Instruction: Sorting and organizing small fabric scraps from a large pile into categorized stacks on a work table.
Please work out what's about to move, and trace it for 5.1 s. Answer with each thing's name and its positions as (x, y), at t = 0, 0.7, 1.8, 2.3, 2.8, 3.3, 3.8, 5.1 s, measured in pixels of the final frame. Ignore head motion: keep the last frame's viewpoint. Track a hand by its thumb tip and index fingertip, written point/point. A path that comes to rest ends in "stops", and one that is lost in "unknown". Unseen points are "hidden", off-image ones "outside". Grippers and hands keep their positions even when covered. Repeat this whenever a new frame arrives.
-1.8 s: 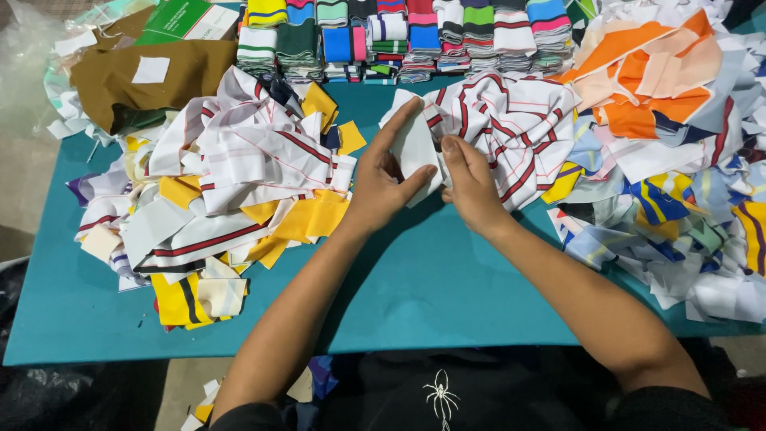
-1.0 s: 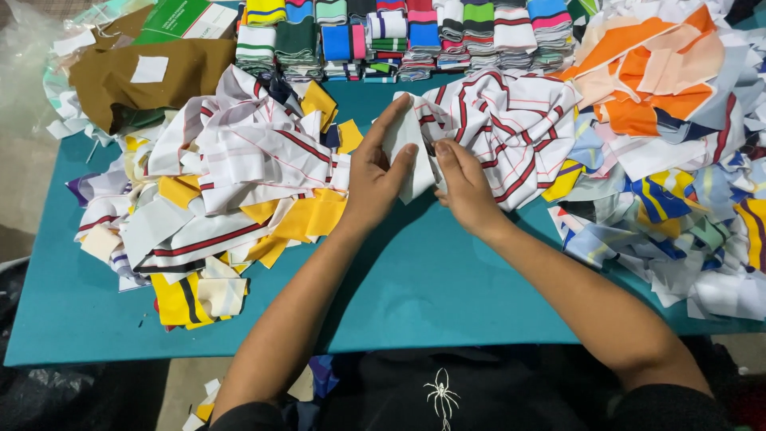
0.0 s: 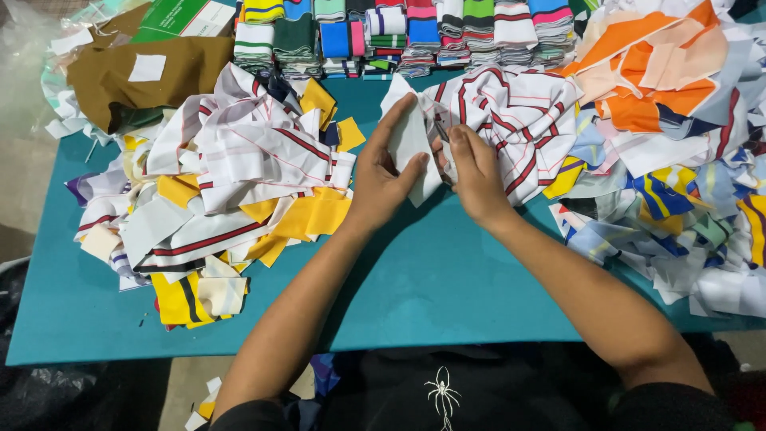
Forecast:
white fabric with red stripes: (500, 127) (477, 123) (492, 123) (491, 123) (497, 122) (492, 126) (493, 123) (494, 119)
small white thread snips: (446, 158) (500, 112) (437, 166) stops
left hand: (428, 152)/(409, 95) (402, 137)/(404, 107) (422, 143)/(397, 91) (427, 145)/(397, 92) (423, 163)/(432, 122) (409, 137)/(409, 116) (408, 139)/(414, 114) (431, 146)/(417, 103)
right hand: (456, 131)/(434, 151) (478, 107)/(493, 95) (439, 132)/(423, 172) (440, 135)/(426, 162) (434, 136)/(428, 163) (435, 140)/(427, 177) (440, 143)/(424, 164) (439, 144)/(423, 161)

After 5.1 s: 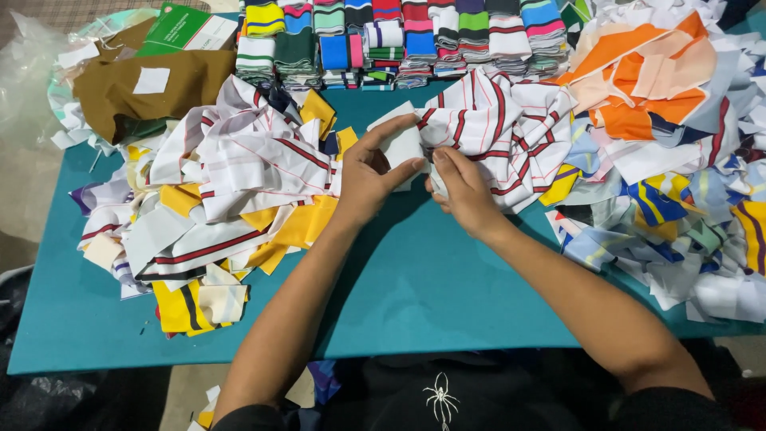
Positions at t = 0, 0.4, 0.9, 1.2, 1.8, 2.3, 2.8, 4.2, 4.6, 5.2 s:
white fabric with red stripes: (491, 129) (497, 131) (496, 132) (498, 134) (497, 135) (499, 134) (463, 135) (338, 98) (344, 105) (397, 110)
small white thread snips: (437, 178) (445, 173) (446, 170) (446, 171) (449, 170) (450, 167) (497, 116) (436, 169) (433, 167) (576, 101)
left hand: (430, 156)/(416, 114) (444, 174)/(432, 122) (441, 169)/(427, 117) (442, 173)/(427, 116) (442, 183)/(428, 120) (441, 181)/(425, 118) (399, 121)/(387, 123) (191, 19)/(226, 8) (265, 25)/outside (306, 50)/(309, 39)
right hand: (437, 154)/(422, 171) (449, 147)/(434, 165) (450, 145)/(433, 160) (447, 147)/(431, 159) (450, 140)/(443, 170) (452, 136)/(445, 165) (472, 125)/(505, 101) (440, 177)/(412, 138) (438, 168)/(424, 156) (565, 99)/(573, 83)

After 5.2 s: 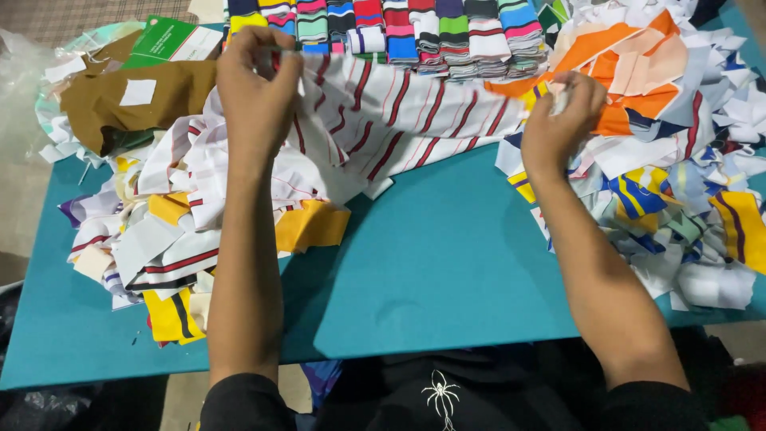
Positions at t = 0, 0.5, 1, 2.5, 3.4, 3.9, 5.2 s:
white fabric with red stripes: (383, 114) (364, 118) (318, 97) (381, 133) (399, 124) (409, 130) (412, 118)
small white thread snips: (559, 99) (492, 120) (507, 117) (485, 129) (515, 113) (533, 115) (517, 110)
left hand: (290, 58)/(292, 47) (248, 54)/(268, 29) (153, 31)/outside (339, 131)/(311, 111) (334, 87)/(337, 34) (351, 113)/(336, 76) (365, 134)/(344, 81)
right hand: (548, 98)/(555, 82) (476, 112)/(479, 98) (490, 110)/(502, 97) (482, 136)/(475, 116) (500, 114)/(494, 91) (518, 129)/(528, 102) (499, 103)/(510, 91)

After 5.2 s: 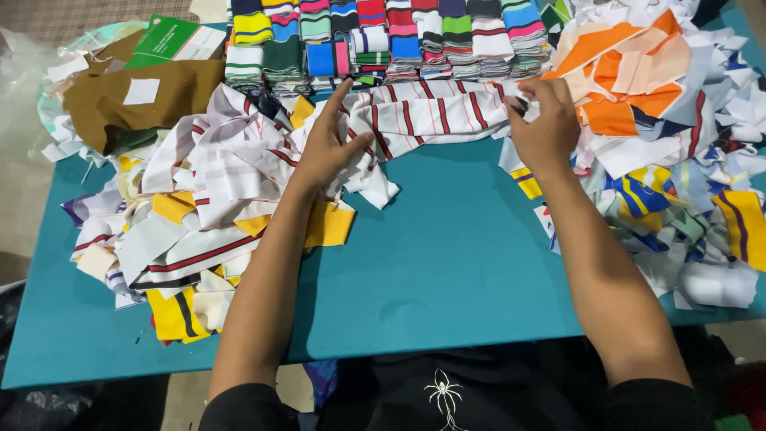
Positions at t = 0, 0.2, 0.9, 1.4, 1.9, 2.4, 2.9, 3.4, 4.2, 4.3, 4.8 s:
white fabric with red stripes: (419, 116) (420, 118) (422, 116) (419, 120) (419, 117) (419, 118) (425, 121) (431, 117) (427, 117) (434, 101) (441, 113)
small white thread snips: (525, 109) (506, 125) (537, 112) (532, 116) (544, 119) (557, 118) (558, 111) (529, 113) (507, 126) (532, 114) (567, 96)
left hand: (372, 132)/(351, 79) (350, 116)/(347, 79) (360, 123)/(351, 81) (344, 105)/(343, 79) (347, 110)/(330, 77) (329, 100)/(321, 73) (327, 107)/(323, 80) (365, 125)/(355, 81) (354, 116)/(348, 81) (343, 100)/(332, 65) (382, 135)/(385, 95)
right hand: (507, 102)/(519, 90) (498, 136)/(494, 110) (519, 107)/(514, 102) (518, 117)/(519, 96) (523, 126)/(518, 108) (525, 125)/(526, 115) (540, 101)/(528, 96) (519, 111)/(516, 85) (484, 122)/(504, 89) (507, 99)/(544, 48) (561, 91)/(564, 77)

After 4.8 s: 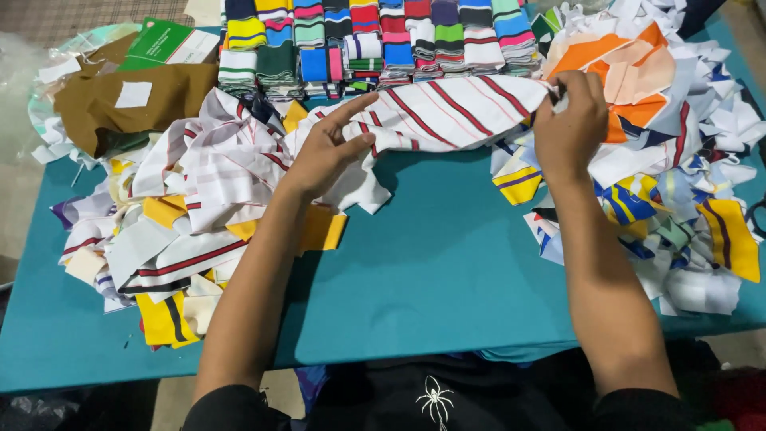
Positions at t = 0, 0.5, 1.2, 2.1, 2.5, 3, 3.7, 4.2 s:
white fabric with red stripes: (433, 115) (427, 132) (421, 128) (423, 122) (435, 120) (431, 121) stops
small white thread snips: (558, 99) (478, 141) (479, 133) (441, 171) (428, 182) stops
left hand: (374, 137)/(377, 97) (382, 159)/(381, 117) (398, 174)/(398, 136) (390, 154)/(372, 106) (391, 150)/(339, 88) (403, 158)/(350, 89) (414, 164)/(354, 93) (408, 159)/(342, 89)
right hand: (551, 95)/(554, 81) (470, 146)/(477, 132) (474, 133)/(481, 125) (446, 150)/(430, 154) (429, 163)/(415, 170) (424, 169)/(414, 175) stops

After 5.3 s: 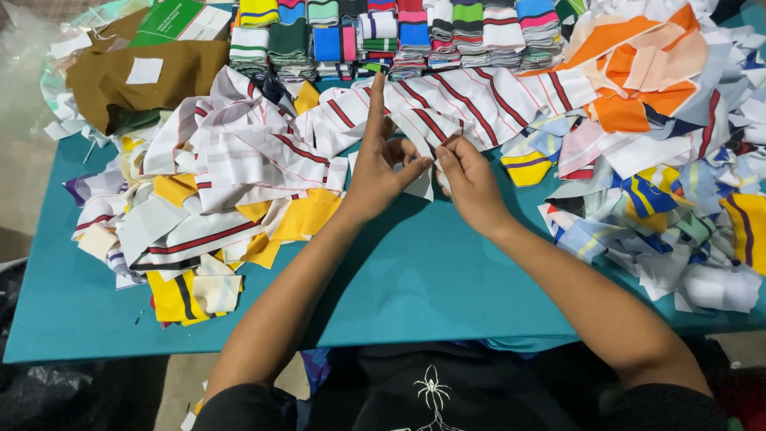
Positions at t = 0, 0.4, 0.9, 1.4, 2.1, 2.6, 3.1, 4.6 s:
white fabric with red stripes: (445, 110) (447, 111) (447, 112) (447, 111) (446, 109) (447, 111) (445, 112) (439, 80)
small white thread snips: (442, 174) (441, 175) (444, 178) (444, 176) (446, 175) (446, 176) (444, 178) (515, 58)
left hand: (431, 156)/(378, 78) (430, 163)/(384, 77) (435, 178)/(400, 80) (436, 181)/(404, 80) (437, 192)/(416, 89) (436, 194)/(419, 91) (433, 193)/(418, 84) (404, 67)/(395, 32)
right hand: (439, 153)/(440, 167) (438, 155)/(433, 154) (435, 138)/(436, 147) (435, 139)/(438, 146) (440, 143)/(441, 149) (435, 140)/(433, 145) (430, 143)/(437, 149) (504, 53)/(516, 34)

